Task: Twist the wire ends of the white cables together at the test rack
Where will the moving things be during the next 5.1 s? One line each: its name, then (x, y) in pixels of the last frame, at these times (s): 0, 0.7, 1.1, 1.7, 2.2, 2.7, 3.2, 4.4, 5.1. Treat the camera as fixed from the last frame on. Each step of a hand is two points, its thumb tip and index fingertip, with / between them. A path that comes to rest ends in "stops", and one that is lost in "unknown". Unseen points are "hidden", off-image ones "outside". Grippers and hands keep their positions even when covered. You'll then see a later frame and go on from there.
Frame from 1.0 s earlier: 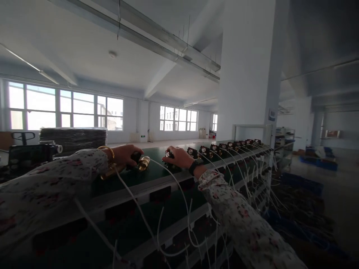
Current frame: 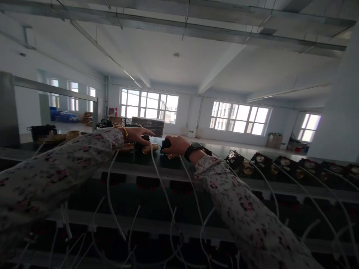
black and brass valve with white cable: (168, 148) (182, 154) (186, 159) stops
black and brass valve with white cable: (146, 146) (160, 151) (157, 157) stops
black and brass valve with white cable: (126, 147) (126, 147) (126, 147) (149, 152) hidden hidden hidden hidden hidden
black and brass valve with white cable: hidden hidden (100, 144) (123, 147) (135, 146) (143, 146) hidden hidden (156, 148)
black and brass valve with white cable: hidden hidden (75, 144) (75, 144) (75, 144) (112, 143) (114, 140) (126, 147) (126, 149)
left hand: (151, 145)/(155, 135) (164, 157)/(167, 144) (96, 120)/(97, 126) (130, 146)/(136, 142) (133, 124)/(132, 122) (110, 146)/(121, 131) (112, 152)/(112, 133) (96, 151)/(108, 138) (118, 151)/(129, 137)
right hand: (162, 152)/(165, 143) (187, 162)/(173, 143) (149, 144)/(148, 139) (154, 158)/(142, 142) (130, 141)/(145, 132) (143, 154)/(140, 139) (112, 143)/(114, 136) (122, 157)/(118, 139) (151, 146)/(156, 138)

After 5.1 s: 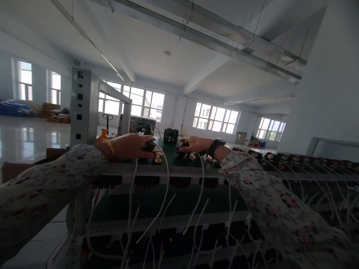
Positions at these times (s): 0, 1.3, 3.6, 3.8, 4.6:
black and brass valve with white cable: (185, 149) (151, 151) stops
black and brass valve with white cable: (153, 152) (172, 152) (118, 147) stops
white cable with wire ends: hidden hidden (124, 195) (124, 195) outside
white test lead with red and black wires: hidden hidden (73, 243) (73, 243) outside
left hand: (153, 154)/(154, 140) (192, 147)/(187, 137) (6, 266)/outside outside outside/(95, 265)
right hand: (177, 148)/(177, 140) (216, 137)/(214, 141) unknown

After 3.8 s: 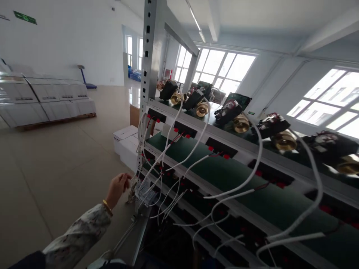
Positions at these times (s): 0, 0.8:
white cable with wire ends: (191, 149) (174, 194)
white test lead with red and black wires: (157, 161) (139, 159)
left hand: (130, 173)/(131, 178) (155, 177)/(162, 178)

